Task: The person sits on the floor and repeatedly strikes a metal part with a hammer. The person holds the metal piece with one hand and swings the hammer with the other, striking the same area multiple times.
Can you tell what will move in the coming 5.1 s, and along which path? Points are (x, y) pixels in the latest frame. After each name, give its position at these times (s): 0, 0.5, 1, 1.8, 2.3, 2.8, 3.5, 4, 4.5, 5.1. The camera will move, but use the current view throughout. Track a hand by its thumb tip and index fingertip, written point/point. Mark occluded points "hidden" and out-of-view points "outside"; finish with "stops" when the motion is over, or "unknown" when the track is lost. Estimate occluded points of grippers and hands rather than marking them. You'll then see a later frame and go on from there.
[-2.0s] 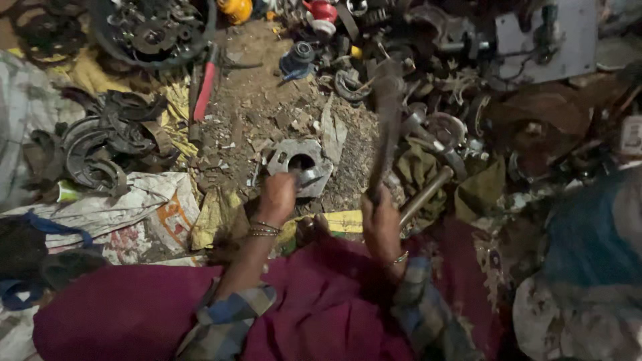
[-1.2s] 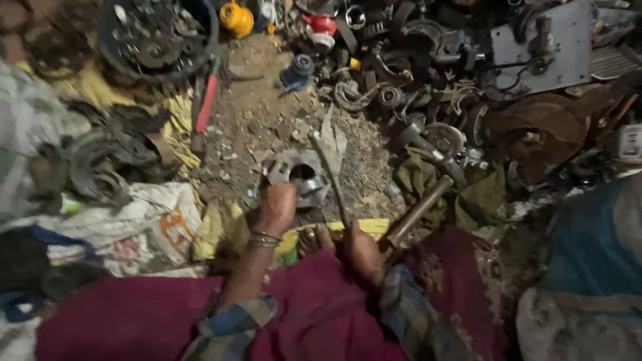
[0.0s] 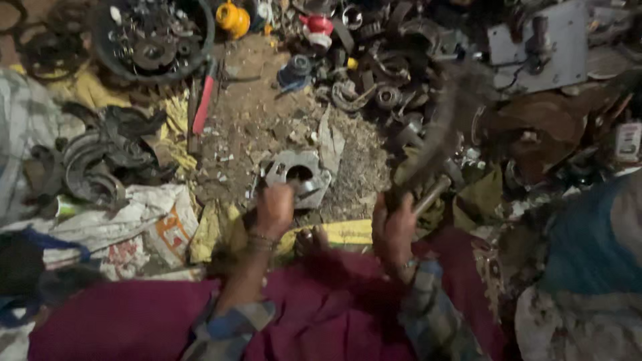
curved metal chopping blade: (433, 150) (403, 157) (456, 197) (353, 184) (344, 180) (359, 179) (358, 179) (355, 180) (357, 179) (359, 184)
curved metal brake shoe: (306, 187) (304, 182) (305, 185) (307, 190) (305, 189) (303, 184) (313, 186) (300, 187) (309, 176) (321, 180)
left hand: (285, 190)/(285, 192) (285, 190)/(285, 194) (290, 190)/(288, 195) (287, 194)/(290, 198) (286, 193)/(287, 197) (277, 191)/(280, 193) (318, 193)/(311, 176) (292, 174)/(292, 174) (298, 169)/(298, 168) (317, 179)/(315, 179)
right hand: (382, 205)/(385, 208) (372, 211)/(378, 204) (366, 226)/(367, 225) (347, 225)/(354, 215) (345, 224)/(353, 213) (353, 227)/(359, 215) (352, 219)/(359, 214) (349, 220)/(358, 216) (349, 221)/(359, 216) (353, 220)/(355, 207)

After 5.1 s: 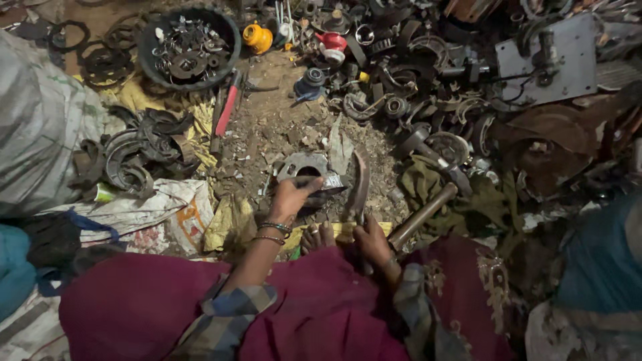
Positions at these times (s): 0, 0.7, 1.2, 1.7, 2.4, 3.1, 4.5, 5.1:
curved metal chopping blade: (362, 191) (351, 171) (382, 167) (355, 181) (482, 167) (343, 192) (542, 192) (544, 231)
right hand: (355, 225)/(357, 213) (356, 246)/(361, 223) (372, 238)/(381, 228) (355, 244)/(362, 234) (379, 230)/(389, 219) (357, 241)/(368, 225) (384, 235)/(395, 227) (388, 227)/(396, 220)

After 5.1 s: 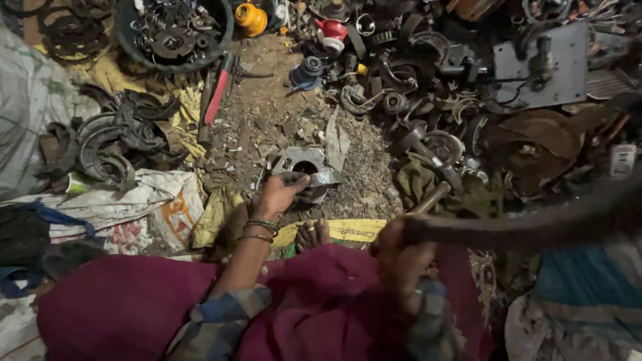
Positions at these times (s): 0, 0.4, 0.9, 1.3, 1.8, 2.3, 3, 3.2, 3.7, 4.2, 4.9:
curved metal chopping blade: (537, 229) (412, 158) (404, 137) (376, 202) (344, 183) (352, 190) (359, 175) (357, 176) (340, 173) (331, 180) (348, 176)
left hand: (307, 178)/(308, 180) (308, 181)/(302, 183) (309, 185)/(304, 186) (304, 178)/(300, 185) (309, 183)/(302, 181) (299, 172)/(295, 170) (305, 205)/(306, 203) (310, 203)/(310, 202) (309, 203)/(311, 202) (311, 204)/(312, 205) (311, 208)/(312, 208)
right hand: (388, 225)/(395, 218) (377, 228)/(386, 219) (379, 218)/(393, 207) (366, 216)/(375, 215) (349, 232)/(354, 226) (347, 232)/(352, 226) (350, 229)/(359, 218) (343, 230)/(354, 218) (341, 221)/(350, 213) (340, 224)/(345, 218) (346, 219)/(352, 214)

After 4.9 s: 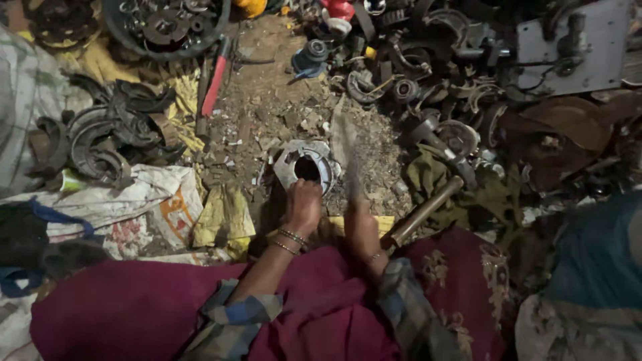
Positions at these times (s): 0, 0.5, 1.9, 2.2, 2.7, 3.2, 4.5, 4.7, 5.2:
curved metal chopping blade: (352, 165) (330, 168) (374, 167) (361, 157) (359, 168) (382, 166) (384, 176) (383, 177) (369, 158)
curved metal brake shoe: (323, 167) (319, 169) (326, 169) (325, 169) (322, 170) (305, 166) (323, 165) (325, 165) (330, 166)
left hand: (314, 198)/(315, 199) (309, 208)/(310, 208) (313, 204)/(313, 205) (316, 198)/(313, 201) (313, 197)/(310, 200) (305, 191)/(304, 178) (299, 166)/(291, 150) (325, 176)/(312, 153) (321, 199)/(323, 185)
right hand: (349, 211)/(355, 205) (337, 222)/(349, 208) (352, 211)/(360, 207) (349, 213)/(358, 212) (349, 209)/(360, 202) (360, 205)/(367, 203) (360, 208)/(362, 207) (360, 207)/(363, 206) (356, 212)/(366, 201)

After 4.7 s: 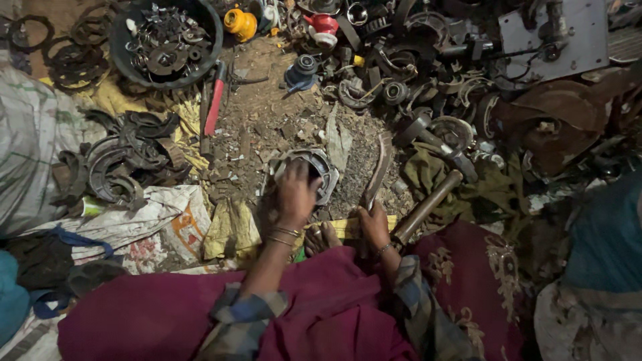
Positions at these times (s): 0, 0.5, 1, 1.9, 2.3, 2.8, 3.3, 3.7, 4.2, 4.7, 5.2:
curved metal chopping blade: (380, 175) (361, 157) (376, 165) (335, 177) (338, 177) (362, 154) (347, 175) (335, 167) (347, 160) (367, 160) (342, 171)
left hand: (320, 179)/(304, 158) (320, 202)/(320, 189) (327, 204)/(324, 200) (322, 204)/(321, 204) (320, 207)/(319, 208) (319, 202)/(321, 200) (324, 202)/(324, 204) (320, 199)/(320, 200) (317, 198)/(319, 198) (319, 208)/(317, 209) (311, 195)/(313, 194)
right hand: (360, 207)/(363, 206) (354, 212)/(363, 200) (355, 210)/(365, 201) (343, 221)/(351, 211) (344, 217)/(352, 207) (353, 210)/(361, 204) (353, 210)/(359, 207) (349, 215)/(355, 204) (350, 214)/(357, 207) (351, 211)/(359, 206) (345, 215)/(353, 208)

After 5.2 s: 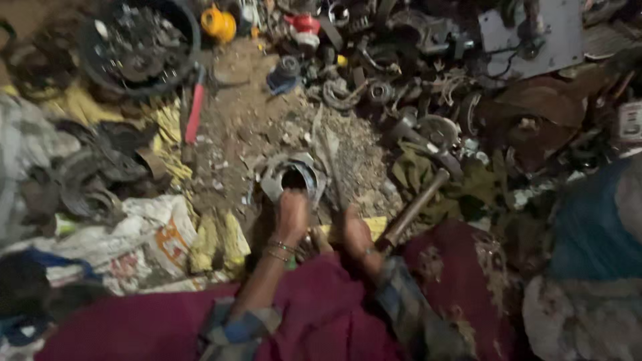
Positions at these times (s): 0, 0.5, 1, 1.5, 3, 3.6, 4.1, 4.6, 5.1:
curved metal chopping blade: (335, 172) (350, 162) (349, 167) (330, 173) (458, 173) (425, 180) (375, 160) (381, 148) (412, 175)
left hand: (304, 197)/(306, 196) (296, 197)/(297, 196) (292, 190)/(289, 179) (290, 195)/(290, 177) (280, 192)/(285, 182) (285, 188)/(288, 188) (286, 192)/(286, 194) (286, 191)/(288, 194) (291, 194)/(287, 196)
right hand: (339, 216)/(347, 209) (347, 208)/(355, 205) (344, 211)/(352, 205) (334, 222)/(344, 213) (357, 211)/(366, 201) (349, 207)/(356, 208) (347, 207)/(358, 200) (350, 206)/(364, 196) (352, 215)/(362, 203)

